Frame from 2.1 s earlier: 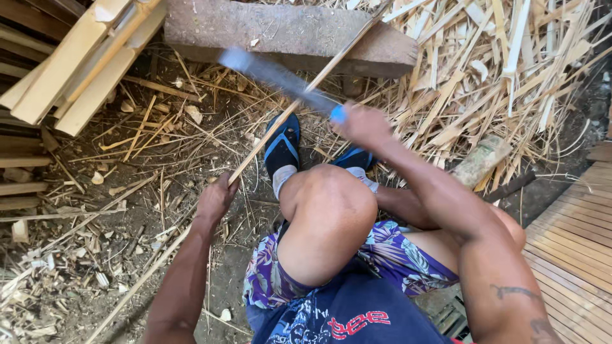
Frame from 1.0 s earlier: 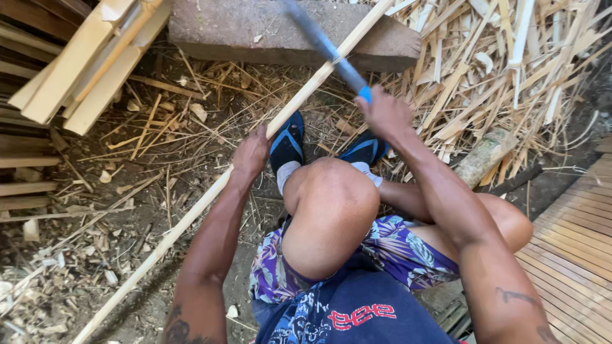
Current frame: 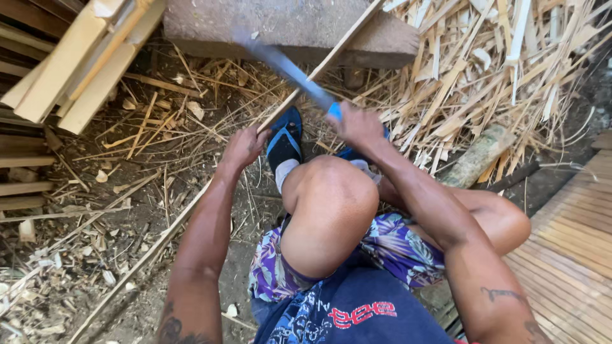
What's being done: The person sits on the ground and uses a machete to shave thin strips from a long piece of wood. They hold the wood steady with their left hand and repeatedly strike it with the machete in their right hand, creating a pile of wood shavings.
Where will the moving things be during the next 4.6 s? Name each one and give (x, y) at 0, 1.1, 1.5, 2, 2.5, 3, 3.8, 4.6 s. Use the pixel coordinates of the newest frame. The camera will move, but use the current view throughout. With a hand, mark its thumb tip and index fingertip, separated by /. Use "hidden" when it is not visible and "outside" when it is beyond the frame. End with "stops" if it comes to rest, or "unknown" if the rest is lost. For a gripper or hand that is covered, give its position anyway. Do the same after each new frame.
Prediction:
machete with blue handle: (301, 80) (299, 89) (487, 9) (375, 33) outside (291, 96) (402, 82) (288, 134)
long bamboo strip: (234, 161) (222, 175) (218, 176) (204, 190) (177, 222) (61, 123) (264, 127) (278, 138)
left hand: (268, 132)/(262, 138) (222, 181)/(219, 183) (221, 181)/(214, 172) (250, 131)/(256, 125) (257, 154)/(228, 124) (105, 107)/(42, 73) (275, 132)/(263, 121) (278, 154)/(268, 158)
right hand: (331, 121)/(349, 115) (336, 125)/(350, 114) (469, 36)/(466, 54) (388, 74)/(409, 64) (419, 46)/(430, 27) (320, 138)/(330, 126) (384, 111)/(390, 118) (338, 137)/(351, 128)

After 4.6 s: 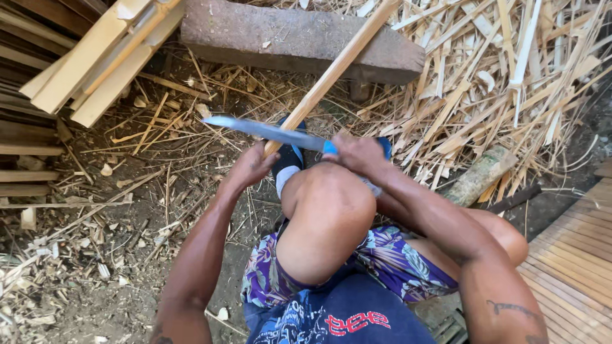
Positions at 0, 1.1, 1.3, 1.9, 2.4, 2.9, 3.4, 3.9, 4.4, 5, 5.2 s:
machete with blue handle: (287, 137) (451, 19) (357, 51) (303, 88) (398, 28) (320, 57) (311, 56) (403, 11) (362, 40) (338, 57) (256, 133)
long bamboo strip: (277, 140) (259, 139) (268, 121) (273, 121) (254, 130) (263, 130) (258, 136) (248, 129) (257, 132) (261, 131) (254, 130)
left hand: (277, 156)/(267, 159) (212, 198)/(203, 191) (238, 161)/(235, 158) (254, 153)/(248, 143) (236, 165)/(225, 149) (249, 157)/(241, 155) (225, 183)/(221, 182) (214, 174)/(205, 167) (253, 151)/(252, 152) (253, 151)/(247, 153) (244, 159)/(237, 162)
right hand: (334, 141)/(348, 134) (443, 45)/(447, 62) (366, 81)/(379, 78) (350, 115)/(362, 106) (401, 55)/(414, 65) (333, 102)/(352, 100) (336, 89)/(357, 86) (402, 40)/(413, 49) (354, 74)/(370, 80) (342, 90)/(361, 92) (309, 142)/(324, 129)

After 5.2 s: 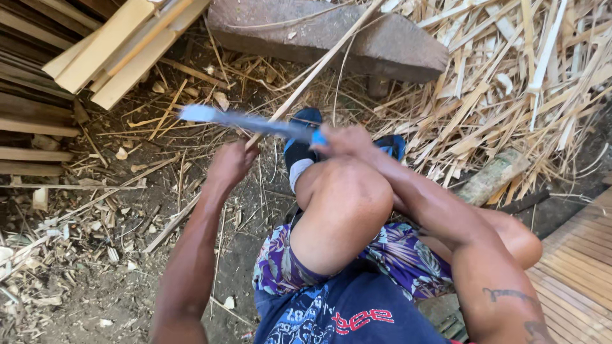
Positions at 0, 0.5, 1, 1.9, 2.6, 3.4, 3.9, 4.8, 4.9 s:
machete with blue handle: (270, 127) (290, 106) (379, 38) (282, 135) (463, 21) (387, 44) (421, 38) (384, 63) (305, 106)
long bamboo strip: (268, 124) (258, 143) (235, 139) (240, 170) (231, 175) (245, 172) (240, 171) (270, 152) (259, 164)
left hand: (256, 153)/(248, 155) (224, 197)/(219, 191) (288, 110)/(278, 105) (259, 152)/(252, 150) (233, 189)/(217, 190) (258, 174)/(250, 174) (242, 174)/(239, 166) (299, 125)/(305, 99) (290, 141)/(291, 124)
right hand: (323, 140)/(338, 127) (337, 132)/(349, 119) (385, 61)/(394, 72) (328, 145)/(343, 130) (446, 48)/(454, 56) (386, 77)/(402, 78) (411, 68)/(426, 76) (384, 89)/(398, 95) (344, 131)/(360, 126)

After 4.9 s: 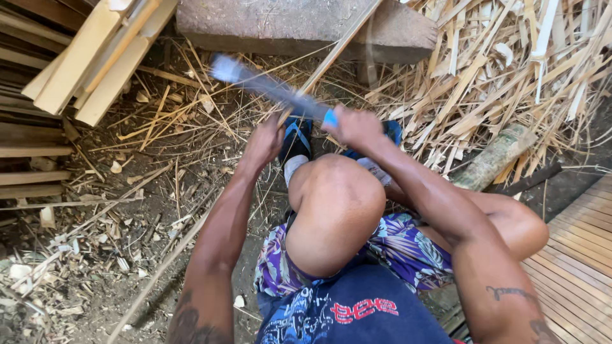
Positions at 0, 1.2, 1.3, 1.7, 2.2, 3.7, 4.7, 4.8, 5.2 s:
machete with blue handle: (289, 97) (284, 128) (366, 51) (315, 72) (319, 64) (387, 20) (440, 20) (431, 19) (431, 18)
long bamboo strip: (249, 161) (242, 165) (240, 170) (242, 162) (244, 168) (232, 179) (236, 171) stops
left hand: (277, 134)/(277, 116) (260, 158)/(259, 160) (252, 169)/(250, 169) (265, 147)/(257, 133) (255, 162)/(257, 149) (238, 187)/(238, 189) (247, 166)/(245, 165) (247, 164)/(244, 161) (243, 163)/(237, 149)
right hand: (332, 120)/(348, 112) (335, 133)/(349, 119) (380, 87)/(394, 81) (346, 108)/(366, 99) (344, 99)/(367, 89) (394, 46)/(416, 49) (426, 35)/(442, 42) (417, 48)/(433, 54) (409, 53)/(434, 52)

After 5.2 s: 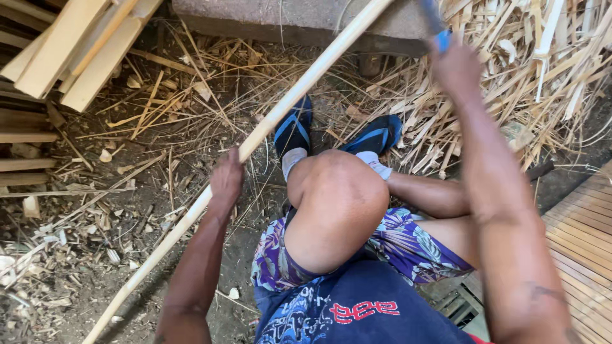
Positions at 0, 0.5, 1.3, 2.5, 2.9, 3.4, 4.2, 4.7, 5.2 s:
machete with blue handle: (432, 19) (311, 74) (388, 29) (367, 39) (418, 17) (447, 38) (392, 43) (463, 15) outside
long bamboo strip: (234, 165) (234, 168) (245, 174) (252, 156) (249, 161) (248, 162) (243, 170) (249, 175) (246, 176)
left hand: (243, 161)/(236, 146) (263, 146)/(255, 148) (265, 154)/(264, 142) (285, 138)/(278, 145) (266, 160)/(260, 165) (267, 161)/(259, 162) (264, 156)/(255, 156) (264, 163)/(257, 161) (262, 165)/(254, 157)
right hand: (411, 53)/(435, 52) (356, 107)/(365, 102) (386, 68)/(404, 69) (369, 83)/(390, 79) (414, 52)/(432, 53) (445, 63)/(445, 73) (402, 81)/(410, 79) (443, 39)/(449, 48) (493, 15)/(487, 39)

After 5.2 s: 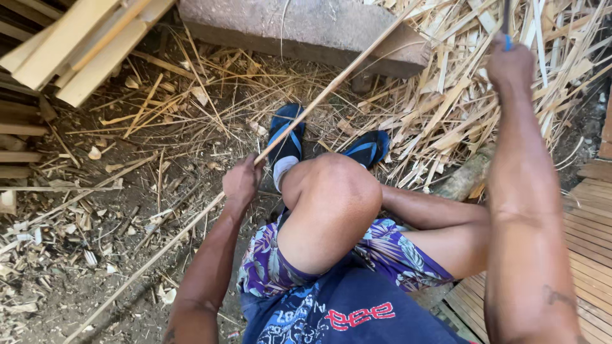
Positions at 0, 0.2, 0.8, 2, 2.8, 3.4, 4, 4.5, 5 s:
machete with blue handle: (507, 19) (459, 37) (310, 113) (393, 82) (316, 69) (279, 104) (495, 34) (381, 50) (394, 35)
long bamboo strip: (247, 172) (229, 167) (238, 159) (221, 163) (215, 158) (221, 149) (226, 155) (212, 167) (199, 177)
left hand: (263, 162)/(256, 155) (267, 150)/(254, 123) (267, 142)/(255, 129) (233, 157)/(228, 143) (201, 174)/(196, 169) (263, 121)/(254, 125) (255, 139)/(245, 137) (248, 144)/(238, 147) (254, 138)/(250, 112)
right hand: (493, 39)/(486, 60) (448, 71)/(462, 65) (360, 119)/(376, 113) (387, 112)/(396, 113) (362, 106)/(374, 98) (319, 129)/(336, 119) (461, 53)/(454, 71) (385, 86)/(397, 84) (400, 83)/(417, 76)

